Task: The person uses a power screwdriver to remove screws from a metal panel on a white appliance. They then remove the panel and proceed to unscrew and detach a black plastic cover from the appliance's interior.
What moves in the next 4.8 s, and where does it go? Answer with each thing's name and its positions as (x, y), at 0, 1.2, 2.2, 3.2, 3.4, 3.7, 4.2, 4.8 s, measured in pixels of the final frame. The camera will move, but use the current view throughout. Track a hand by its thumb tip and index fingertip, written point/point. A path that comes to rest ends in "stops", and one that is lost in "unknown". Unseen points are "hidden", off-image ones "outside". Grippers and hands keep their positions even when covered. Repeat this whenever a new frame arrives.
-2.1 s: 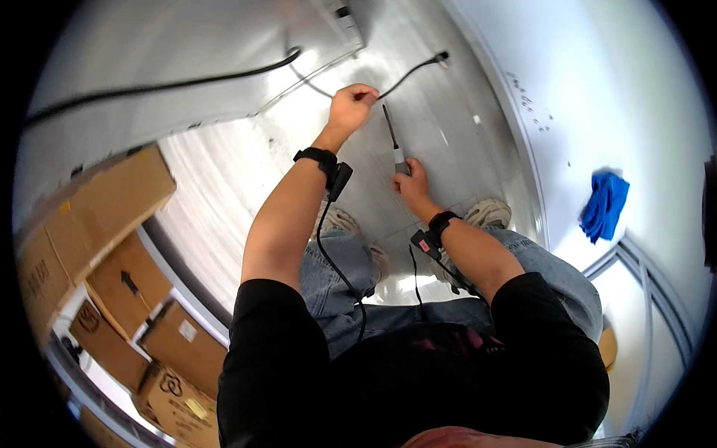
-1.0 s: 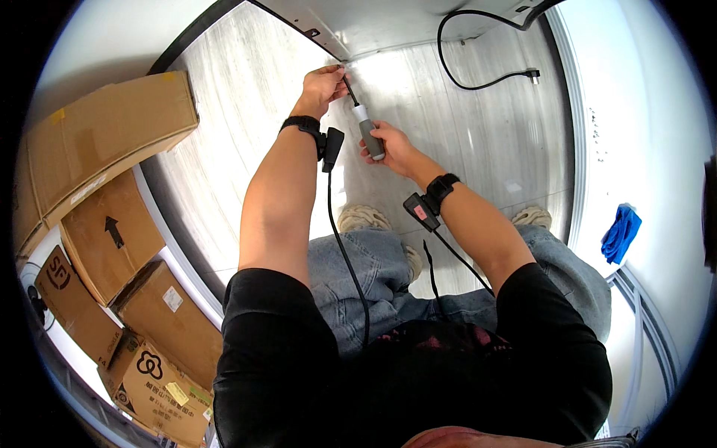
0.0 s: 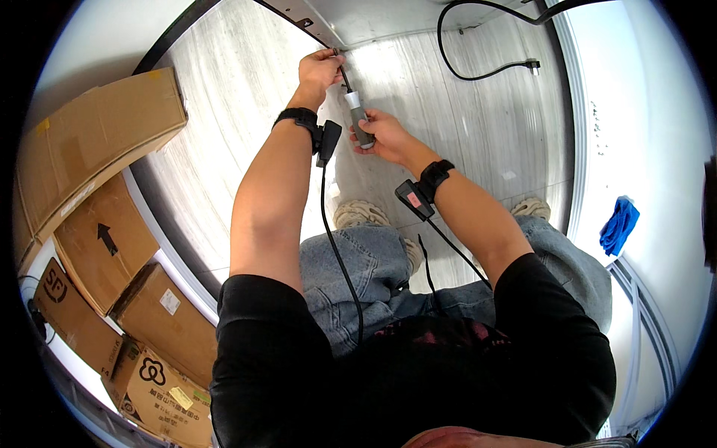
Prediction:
gray power screwdriver: (355, 108) (360, 105) (357, 107) (363, 106) (358, 107) (365, 105) (368, 101) (399, 113)
left hand: (342, 57)/(339, 53) (347, 59)/(337, 57) (347, 61)/(333, 58) (347, 62)/(336, 58) (345, 61)/(339, 57) (345, 62)/(342, 56) (335, 52)/(340, 53) (361, 64)/(365, 64)
right hand: (359, 122)/(354, 118) (359, 139)/(359, 124) (357, 135)/(358, 124) (358, 132)/(363, 123) (359, 128)/(359, 123) (364, 130)/(365, 122) (365, 133)/(373, 118) (405, 143)/(405, 134)

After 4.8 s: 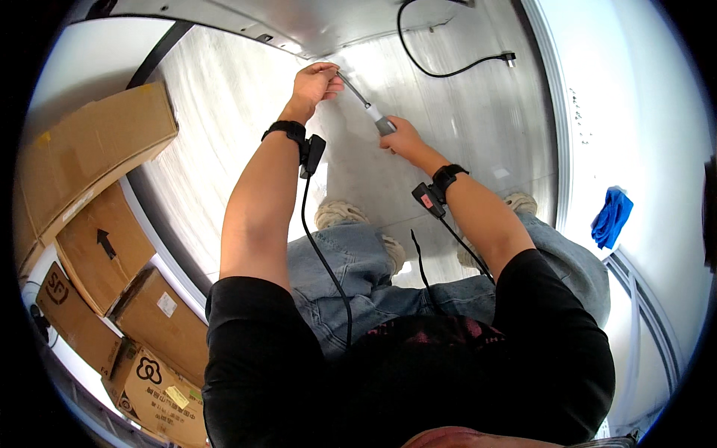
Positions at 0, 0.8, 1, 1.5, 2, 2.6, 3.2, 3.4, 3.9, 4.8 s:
gray power screwdriver: (375, 114) (503, 129) (511, 139) (504, 138) (456, 114) (421, 96) (368, 100) stops
small metal screw: (336, 71) (531, 87) (550, 70) (558, 76) hidden hidden hidden hidden hidden hidden
left hand: (333, 69)/(339, 69) (531, 83)/(532, 84) (549, 68)/(548, 67) (556, 74)/(560, 71) (433, 64)/(433, 67) (420, 53)/(422, 56) (352, 65)/(356, 62) (349, 61)/(343, 54) (352, 62)/(343, 52) (358, 63)/(341, 52)
right hand: (382, 143)/(382, 134) (493, 151)/(493, 141) (501, 159)/(501, 149) (495, 159)/(496, 153) (458, 142)/(455, 130) (417, 122)/(417, 107) (376, 118)/(371, 114) (372, 112)/(367, 109) (375, 112)/(367, 109) (366, 114)/(380, 101)

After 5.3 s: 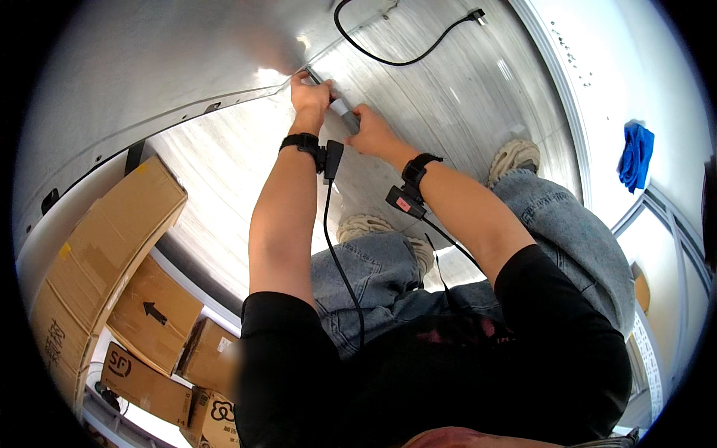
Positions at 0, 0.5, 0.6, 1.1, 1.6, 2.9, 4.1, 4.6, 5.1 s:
gray power screwdriver: (342, 110) (345, 108) (343, 112) (343, 113) (343, 112) (343, 111) (346, 110) (352, 116) (356, 118)
left hand: (331, 83)/(309, 76) (328, 81)/(307, 76) (325, 83)/(305, 77) (326, 83)/(307, 77) (325, 82)/(308, 77) (323, 78)/(312, 77) (320, 77)/(312, 75) (314, 76)/(315, 74) (307, 76)/(314, 78)
right hand: (346, 133)/(354, 114) (350, 130)/(356, 112) (348, 130)/(349, 125) (349, 129)/(349, 128) (349, 132)/(355, 123) (348, 125)/(350, 126) (350, 124)/(351, 117) (357, 133)/(362, 119) (364, 136)/(368, 120)

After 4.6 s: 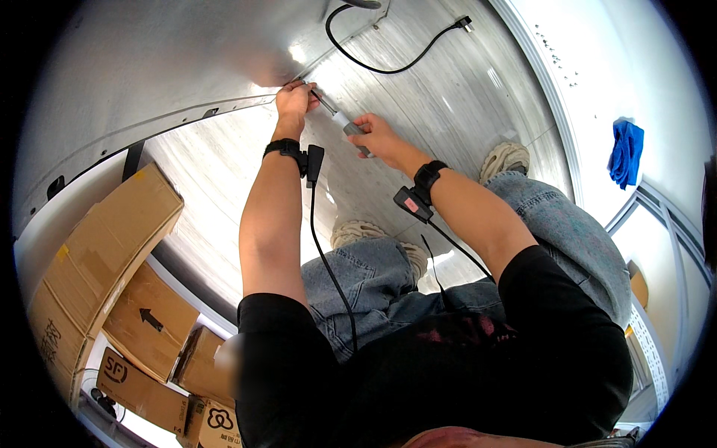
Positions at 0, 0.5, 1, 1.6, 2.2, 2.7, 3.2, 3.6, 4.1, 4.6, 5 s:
gray power screwdriver: (344, 123) (348, 125) (433, 103) (493, 131) (498, 137) (494, 135) (487, 128) (483, 129) (484, 131) (490, 130) (491, 127)
bunch of small screws: (556, 58) (556, 58) (556, 58) (556, 58) (556, 58) (556, 58) (556, 58) (555, 56) (557, 61) (562, 71) (566, 73)
small metal screw: hidden (305, 92) (366, 88) (517, 74) (562, 83) (557, 80) hidden hidden hidden hidden hidden
left hand: (308, 84)/(308, 82) (300, 85)/(307, 86) (366, 78)/(371, 80) (514, 70)/(515, 70) (560, 85)/(559, 81) (555, 79)/(553, 75) (520, 34)/(520, 17) (526, 31)/(525, 22) (535, 43)/(536, 36) (548, 59)/(549, 54) (554, 62)/(559, 57)
right hand: (348, 140)/(354, 126) (356, 143)/(360, 127) (449, 109)/(444, 101) (503, 141)/(499, 133) (502, 145)/(501, 136) (499, 141)/(496, 133) (492, 138)/(491, 131) (489, 141)/(488, 134) (490, 141)/(489, 135) (495, 140)/(493, 135) (496, 139)/(494, 134)

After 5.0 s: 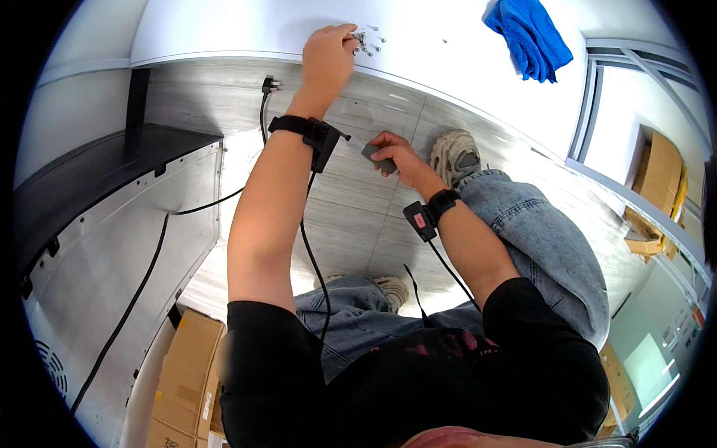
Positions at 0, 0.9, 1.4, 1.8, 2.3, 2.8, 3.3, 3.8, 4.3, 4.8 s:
gray power screwdriver: (362, 147) (364, 146) (335, 159) (280, 186) (268, 181) (268, 180) (272, 176) (271, 178) stops
left hand: (354, 40)/(355, 28) (371, 46)/(367, 30) (269, 103)/(269, 112) (244, 164)/(246, 161) (240, 167)/(236, 163) stops
right hand: (373, 154)/(371, 148) (375, 153)/(373, 147) (346, 164)/(343, 159) (290, 188)/(291, 184) (283, 181)/(284, 182) (283, 177)/(284, 184) (283, 181)/(288, 177) (283, 189)/(286, 174) (284, 197)/(287, 181) (277, 186)/(281, 181)

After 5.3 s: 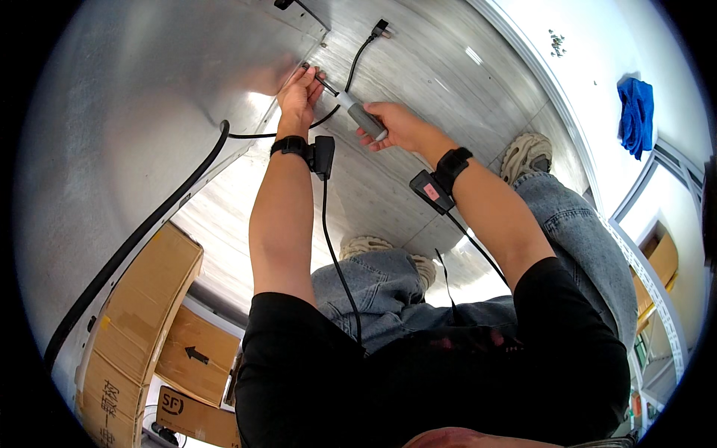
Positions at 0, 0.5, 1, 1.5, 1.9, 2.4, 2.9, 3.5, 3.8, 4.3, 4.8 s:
gray power screwdriver: (350, 104) (354, 99) (353, 102) (354, 100) (354, 100) (355, 103) (382, 112) outside outside stops
left hand: (311, 67)/(308, 66) (312, 67)/(307, 66) (311, 66)/(309, 65) (310, 66)/(309, 65) (309, 66)/(309, 65) (303, 65)/(309, 66) (305, 70)/(311, 69) (305, 75)/(309, 76) (300, 77)/(302, 78) (291, 90)/(295, 91) (308, 109)/(309, 108)
right hand: (361, 114)/(360, 112) (364, 106)/(365, 108) (360, 112)/(362, 108) (361, 116)/(365, 103) (364, 112)/(364, 106) (362, 120)/(367, 104) (384, 129)/(384, 113) outside outside outside outside

